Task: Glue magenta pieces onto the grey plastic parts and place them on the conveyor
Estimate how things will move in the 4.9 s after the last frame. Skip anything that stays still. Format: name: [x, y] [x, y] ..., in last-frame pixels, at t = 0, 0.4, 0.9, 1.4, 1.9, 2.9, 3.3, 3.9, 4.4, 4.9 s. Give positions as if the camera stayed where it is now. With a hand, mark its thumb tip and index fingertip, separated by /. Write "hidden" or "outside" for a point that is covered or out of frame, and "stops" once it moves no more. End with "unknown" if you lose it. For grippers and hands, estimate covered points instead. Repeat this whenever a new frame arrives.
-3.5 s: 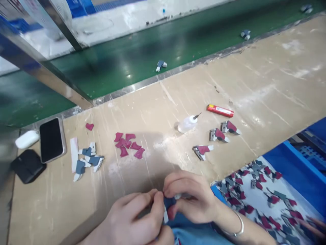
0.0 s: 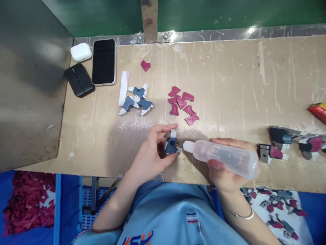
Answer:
clear glue bottle: [224, 157] [227, 160] [227, 164] [227, 164] [232, 168] [232, 158] [234, 156] [270, 116] stops
magenta plastic piece: [192, 120] [192, 120] [192, 120] [192, 120] [192, 120] [192, 120] [192, 120] [192, 118] [184, 137] [180, 144]
left hand: [176, 152]/[170, 134] [176, 153]/[171, 135] [176, 154]/[172, 136] [176, 154]/[172, 136] [175, 155]/[172, 136] [175, 155]/[173, 136] [175, 154]/[172, 136] [174, 150]/[168, 128] [175, 150]/[170, 128] [177, 152]/[172, 126]
right hand: [205, 159]/[207, 143] [206, 160]/[208, 145] [206, 162]/[208, 146] [208, 165]/[205, 148] [215, 168]/[213, 149] [213, 161]/[211, 142] [224, 155]/[217, 143] [203, 124]/[195, 121] [189, 138]/[179, 132] [185, 149]/[173, 141]

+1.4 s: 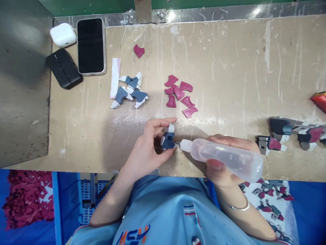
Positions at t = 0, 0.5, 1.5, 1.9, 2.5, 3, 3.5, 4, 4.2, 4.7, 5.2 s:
clear glue bottle: [225, 158] [230, 162] [230, 152] [232, 149] [273, 106] stops
magenta plastic piece: [190, 112] [190, 112] [190, 112] [190, 112] [190, 110] [181, 130] [177, 138] [175, 137] [171, 135] [170, 140] [167, 139]
left hand: [172, 148]/[168, 130] [171, 149]/[168, 130] [172, 149]/[169, 130] [171, 149]/[168, 130] [170, 144]/[164, 122] [172, 144]/[166, 121] [173, 146]/[169, 119] [174, 147]/[164, 120] [173, 147]/[162, 121] [172, 147]/[168, 120] [168, 145]/[170, 122]
right hand: [205, 160]/[202, 141] [212, 162]/[211, 143] [211, 155]/[209, 136] [223, 149]/[215, 136] [201, 116]/[193, 113] [186, 131]/[175, 125] [182, 143]/[169, 136] [179, 144]/[172, 136] [180, 138]/[170, 134] [183, 148]/[168, 143] [175, 147]/[164, 144]

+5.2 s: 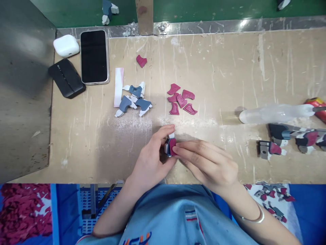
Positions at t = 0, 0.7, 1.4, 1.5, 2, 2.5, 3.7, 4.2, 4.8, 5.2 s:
grey part with magenta piece: [279, 131] [279, 131] [279, 131] [279, 131] [279, 131] [279, 131] [279, 131] [279, 131] [279, 131] [290, 119]
grey part with magenta piece: [325, 139] [325, 139] [325, 139] [325, 139] [325, 139] [325, 139] [325, 139] [325, 139] [325, 139] outside
grey and white plastic part: [170, 147] [174, 155] [175, 154] [174, 154] [178, 149] [186, 155] [210, 171] [250, 154] [274, 131] [276, 138]
magenta plastic piece: [173, 146] [171, 155] [172, 154] [171, 154] [176, 150] hidden [208, 165] hidden hidden hidden
left hand: [173, 152]/[175, 130] [179, 161]/[173, 140] [180, 160]/[172, 138] [181, 160]/[172, 138] [184, 158]/[169, 138] [187, 161]/[166, 140] [193, 169]/[199, 173] [199, 156]/[200, 128] [260, 24]/[261, 15] [299, 12]/[289, 5]
right hand: [181, 155]/[171, 152] [182, 164]/[173, 153] [183, 161]/[176, 160] [183, 161]/[176, 161] [185, 160]/[185, 157] [187, 157]/[185, 148] [206, 189]/[207, 164] [243, 158]/[245, 152] [263, 133]/[273, 122] [261, 131]/[271, 122]

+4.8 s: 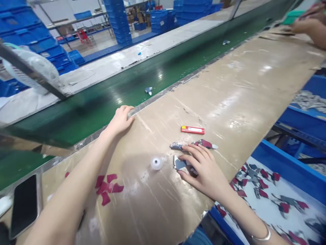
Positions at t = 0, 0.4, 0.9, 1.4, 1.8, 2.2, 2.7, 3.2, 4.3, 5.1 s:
clear glue bottle: [156, 163] [156, 163] [156, 163] [156, 163] [161, 162] [155, 177] outside outside hidden hidden
grey part with magenta piece: [177, 146] [184, 148] hidden hidden hidden hidden hidden hidden hidden hidden
grey part with magenta piece: [205, 144] [210, 143] [269, 148] hidden hidden hidden hidden hidden hidden hidden
grey and white plastic part: [181, 164] [189, 164] [265, 161] hidden hidden hidden hidden hidden hidden hidden
grey and white plastic part: [149, 91] [146, 91] [131, 104] [117, 162] outside outside outside outside stops
left hand: [134, 116]/[135, 109] [151, 97]/[148, 95] [129, 106]/[128, 103] unknown
right hand: [177, 169]/[176, 158] [179, 166]/[179, 154] [246, 165]/[254, 167] [250, 198]/[226, 186] [170, 155]/[152, 173] [149, 172]/[147, 183] outside/[136, 222] outside/[124, 229] unknown

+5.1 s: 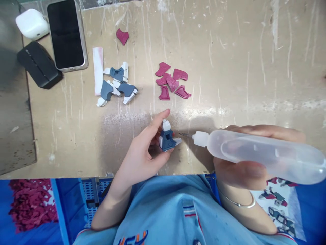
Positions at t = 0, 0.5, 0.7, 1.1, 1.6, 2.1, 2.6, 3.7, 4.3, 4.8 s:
clear glue bottle: hidden [252, 154] [259, 151] [307, 94] [301, 98] stops
grey and white plastic part: [168, 139] [168, 140] [167, 140] [163, 141] [162, 142] [166, 141] [165, 138] [159, 135] [169, 138] [177, 147]
magenta plastic piece: [182, 93] [182, 93] [182, 93] [182, 93] [176, 81] [192, 102] [166, 140] [158, 137] [164, 143] [171, 148]
left hand: [172, 148]/[172, 111] [170, 149]/[173, 115] [171, 149]/[171, 116] [171, 148]/[160, 114] [170, 145]/[164, 117] [173, 149]/[169, 117] [171, 148]/[167, 111] [164, 141]/[160, 107] [173, 146]/[170, 125] [177, 151]/[176, 137]

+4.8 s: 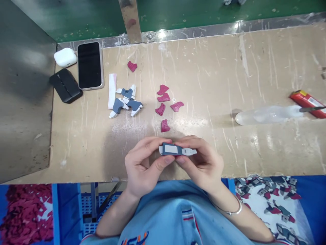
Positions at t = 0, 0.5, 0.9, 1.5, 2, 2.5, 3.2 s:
grey and white plastic part: [175, 150] [181, 153] [192, 155] [193, 159] [193, 165] [192, 172] [214, 157]
magenta plastic piece: [172, 151] [178, 155] [191, 151] [190, 152] [189, 158] [199, 156] [216, 152]
left hand: [176, 153]/[175, 142] [174, 144]/[173, 145] [191, 170]/[185, 147] [174, 156]/[184, 160] [185, 168]/[180, 159] [184, 171]/[165, 172] [188, 152]/[201, 122]
right hand: [175, 156]/[174, 149] [174, 162]/[174, 147] [191, 167]/[185, 148] [188, 173]/[182, 151] [184, 180]/[191, 165] [187, 192]/[185, 170] [214, 168]/[230, 154]

